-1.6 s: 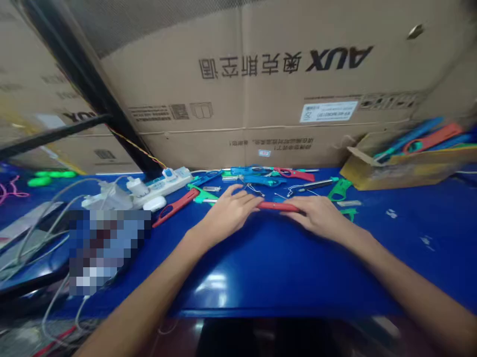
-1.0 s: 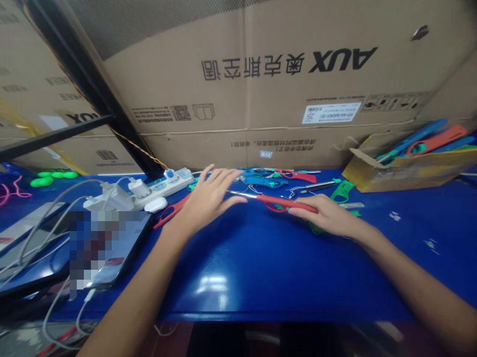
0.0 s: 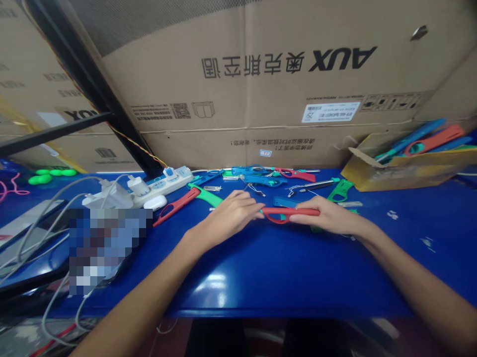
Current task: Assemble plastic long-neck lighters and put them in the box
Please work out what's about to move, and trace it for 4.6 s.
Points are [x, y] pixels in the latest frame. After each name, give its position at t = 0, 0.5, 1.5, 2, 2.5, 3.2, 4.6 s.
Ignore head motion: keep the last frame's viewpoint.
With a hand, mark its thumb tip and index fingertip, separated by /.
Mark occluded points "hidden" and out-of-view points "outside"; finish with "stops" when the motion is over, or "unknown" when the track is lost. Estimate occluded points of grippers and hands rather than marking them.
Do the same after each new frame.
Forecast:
red long-neck lighter: [273, 211] [272, 213] [261, 215] [261, 214] [263, 215] [253, 216] [255, 216]
left hand: [264, 215]/[263, 214] [266, 219]/[269, 211] [261, 225]/[259, 211] [262, 223]/[258, 212] [264, 224]/[268, 202] [263, 223]/[258, 214] [263, 225]/[258, 215]
right hand: [291, 220]/[304, 226] [289, 220]/[301, 228] [391, 208]/[406, 216] unknown

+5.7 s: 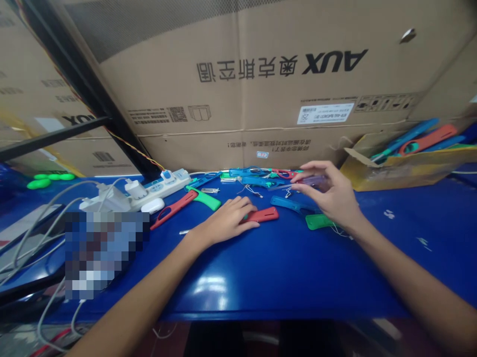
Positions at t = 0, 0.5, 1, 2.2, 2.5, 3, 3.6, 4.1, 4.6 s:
small screwdriver: [307, 180] [297, 187] [294, 188] [290, 190] [290, 190] [288, 192] stops
left hand: [262, 226]/[260, 215] [263, 228]/[262, 217] [262, 228]/[262, 217] [266, 228]/[266, 218] [266, 225]/[266, 217] [265, 225]/[265, 216] [265, 232]/[255, 217] [260, 212]/[254, 221] [258, 213]/[252, 220]
right hand: [295, 183]/[297, 171] [286, 190]/[288, 175] [284, 193]/[285, 175] [292, 188]/[283, 176] [291, 188]/[285, 180] [294, 186]/[281, 173] [291, 189]/[279, 175] stops

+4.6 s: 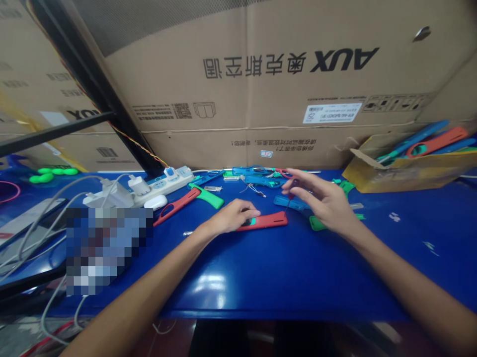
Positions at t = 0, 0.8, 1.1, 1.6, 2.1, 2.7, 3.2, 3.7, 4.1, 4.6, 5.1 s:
right hand: [294, 190]/[284, 174] [296, 191]/[287, 180] [300, 189]/[287, 172] [298, 191]/[287, 181] [300, 189]/[286, 171] [301, 188]/[296, 183] [299, 192]/[289, 187] [299, 192]/[286, 179] [300, 194]/[287, 184] [304, 190]/[287, 175] [303, 197]/[288, 185]

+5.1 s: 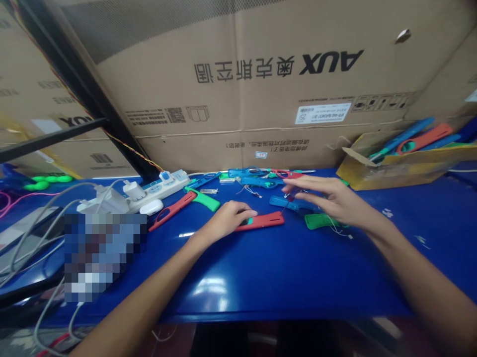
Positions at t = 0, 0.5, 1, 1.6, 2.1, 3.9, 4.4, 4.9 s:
red long-neck lighter: [250, 221] [250, 221] [251, 220] [265, 218] [267, 199] [377, 130] hidden hidden
small screwdriver: [289, 195] [298, 187] hidden hidden hidden hidden hidden hidden
left hand: [257, 212]/[251, 221] [258, 212]/[252, 221] [260, 234]/[259, 211] [267, 221]/[270, 209] [265, 209]/[267, 197] [271, 230]/[280, 231] [272, 229]/[282, 231] [244, 194]/[250, 193]
right hand: [296, 197]/[281, 185] [286, 195]/[290, 192] [285, 198]/[284, 197] [265, 223]/[268, 207] [278, 206]/[289, 207] [384, 139]/[389, 138] unknown

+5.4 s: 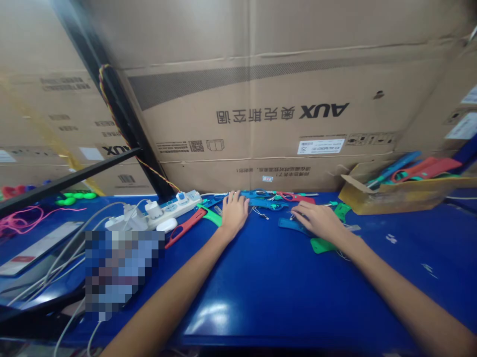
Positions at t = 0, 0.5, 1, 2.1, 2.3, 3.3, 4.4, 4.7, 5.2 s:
blue lighter casing half: [255, 195] [251, 192] hidden [285, 254] stops
blue lighter casing half: [297, 226] [297, 226] hidden hidden [295, 236] [301, 235] hidden hidden hidden
blue plastic lighter shell: [265, 204] [265, 204] [265, 204] [275, 218] hidden hidden hidden hidden hidden
white tube with igniter wires: hidden hidden hidden hidden hidden [262, 199] [281, 218] [275, 221] [250, 209]
left hand: [248, 199]/[247, 199] [248, 201]/[246, 199] [305, 259]/[314, 257] [270, 213]/[271, 215] [271, 217]/[273, 211] [257, 202]/[257, 206] [288, 233]/[292, 215] [282, 235]/[277, 221] [245, 216]/[251, 208]
right hand: [294, 211]/[293, 212] [297, 208]/[294, 210] [282, 225]/[274, 222] [286, 227]/[280, 222] [290, 223]/[297, 226] [291, 214]/[294, 217] [284, 225]/[283, 223] [281, 228]/[276, 226] [283, 234]/[280, 224]

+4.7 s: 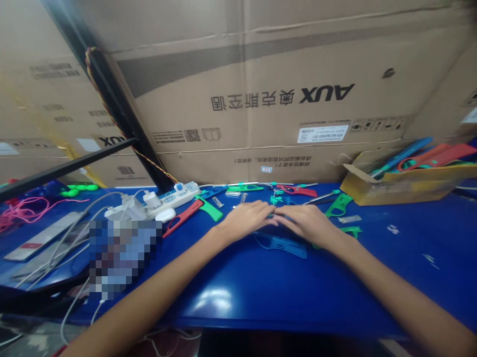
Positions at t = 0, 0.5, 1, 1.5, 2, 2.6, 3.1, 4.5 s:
blue lighter casing half: [283, 244] [283, 244] [270, 234] [265, 232] [265, 232] [265, 232] [266, 233] [271, 231]
white tube with igniter wires: [271, 211] [246, 199] [254, 203] [260, 206] [259, 201] [256, 208] [255, 225] [264, 219]
left hand: [278, 224]/[274, 211] [241, 206]/[248, 198] [245, 209]/[252, 203] [253, 212]/[255, 208] [250, 204]/[253, 207] [253, 217]/[251, 214] [251, 233]/[250, 228] [258, 224]/[260, 223]
right hand: [277, 218]/[273, 216] [279, 223]/[276, 214] [277, 225]/[273, 214] [274, 217]/[268, 214] [269, 220]/[270, 205] [278, 220]/[273, 218] [281, 231]/[275, 233] [274, 222]/[273, 226]

